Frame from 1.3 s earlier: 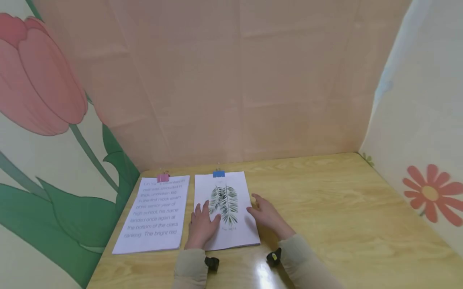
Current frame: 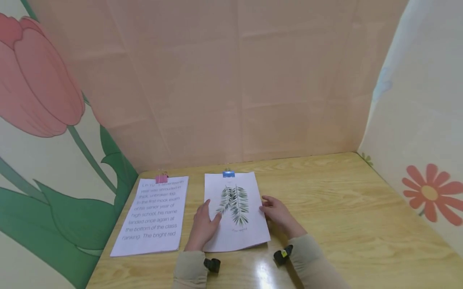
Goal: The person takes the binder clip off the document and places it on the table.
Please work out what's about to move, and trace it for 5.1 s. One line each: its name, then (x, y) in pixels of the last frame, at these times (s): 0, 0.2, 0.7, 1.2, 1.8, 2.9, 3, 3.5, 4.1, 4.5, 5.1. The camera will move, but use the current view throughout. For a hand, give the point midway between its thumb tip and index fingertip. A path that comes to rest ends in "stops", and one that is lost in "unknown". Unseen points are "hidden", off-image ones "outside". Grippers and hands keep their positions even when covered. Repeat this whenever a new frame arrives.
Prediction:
paper stack with leaf drawing: (235, 210) (238, 208) (245, 208) (251, 210) (258, 210) (264, 217) (264, 218) (264, 215) (266, 220) (268, 223) (269, 224)
blue binder clip: (229, 173) (231, 173) (234, 173) (241, 173) (248, 173) (250, 176) (249, 176) (252, 172) (257, 173) (259, 175) (261, 177)
left hand: (222, 207) (222, 206) (221, 203) (226, 202) (231, 197) (240, 196) (240, 197) (239, 197) (241, 198) stops
right hand: (270, 203) (273, 202) (280, 202) (287, 204) (294, 206) (301, 210) (301, 209) (296, 191) (276, 166) (268, 166) (269, 166)

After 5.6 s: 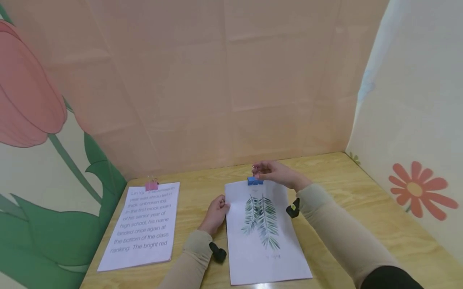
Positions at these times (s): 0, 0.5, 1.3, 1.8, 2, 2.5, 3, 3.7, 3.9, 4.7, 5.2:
paper stack with leaf drawing: (263, 229) (264, 229) (263, 229) (263, 228) (263, 227) (266, 228) (271, 227) stops
blue binder clip: (255, 181) (255, 181) (261, 173) (285, 184) (296, 190) (307, 197) (312, 201) stops
right hand: (262, 173) (262, 174) (271, 163) (294, 174) (304, 179) (316, 187) (322, 191) (321, 193) stops

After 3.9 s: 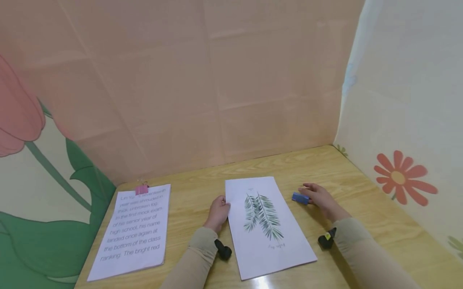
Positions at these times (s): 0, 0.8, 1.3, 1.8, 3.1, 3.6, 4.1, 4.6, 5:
left hand: (239, 203) (239, 203) (233, 197) (229, 195) (218, 195) (213, 196) (208, 200) (202, 201) (194, 202)
right hand: (310, 187) (310, 188) (309, 189) (310, 187) (270, 189) (256, 194) (246, 198) (238, 202) (233, 204)

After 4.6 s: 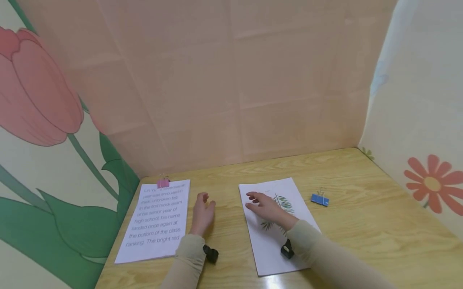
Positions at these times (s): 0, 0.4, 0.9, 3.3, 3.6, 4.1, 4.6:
left hand: (219, 197) (212, 198) (206, 199) (163, 215) (155, 217) (147, 219) (146, 218)
right hand: (255, 200) (250, 202) (241, 205) unknown

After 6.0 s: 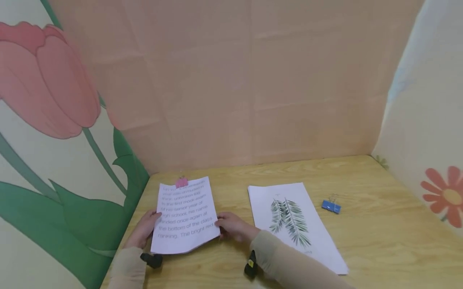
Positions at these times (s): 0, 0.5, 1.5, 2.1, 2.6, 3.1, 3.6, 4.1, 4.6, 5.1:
paper stack with printed text: (185, 215) (194, 215) (209, 215) (214, 215) (214, 216) (214, 218) (214, 220) (212, 223) stops
pink binder clip: (182, 183) (188, 183) (202, 181) (206, 181) (206, 181) (205, 181) (205, 180) (205, 181) (208, 182) (211, 179)
left hand: (168, 211) (175, 210) (188, 211) (192, 206) (194, 202) stops
right hand: (221, 223) (229, 223) (246, 224) (250, 227) (250, 227) (250, 230) (251, 232) (250, 231) (254, 224) (252, 209)

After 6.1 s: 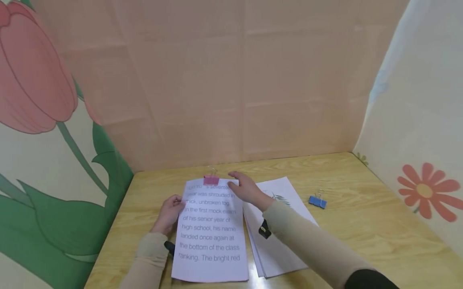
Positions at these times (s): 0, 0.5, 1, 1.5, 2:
right hand: (237, 178) (228, 172) (227, 171) (225, 176) (224, 178)

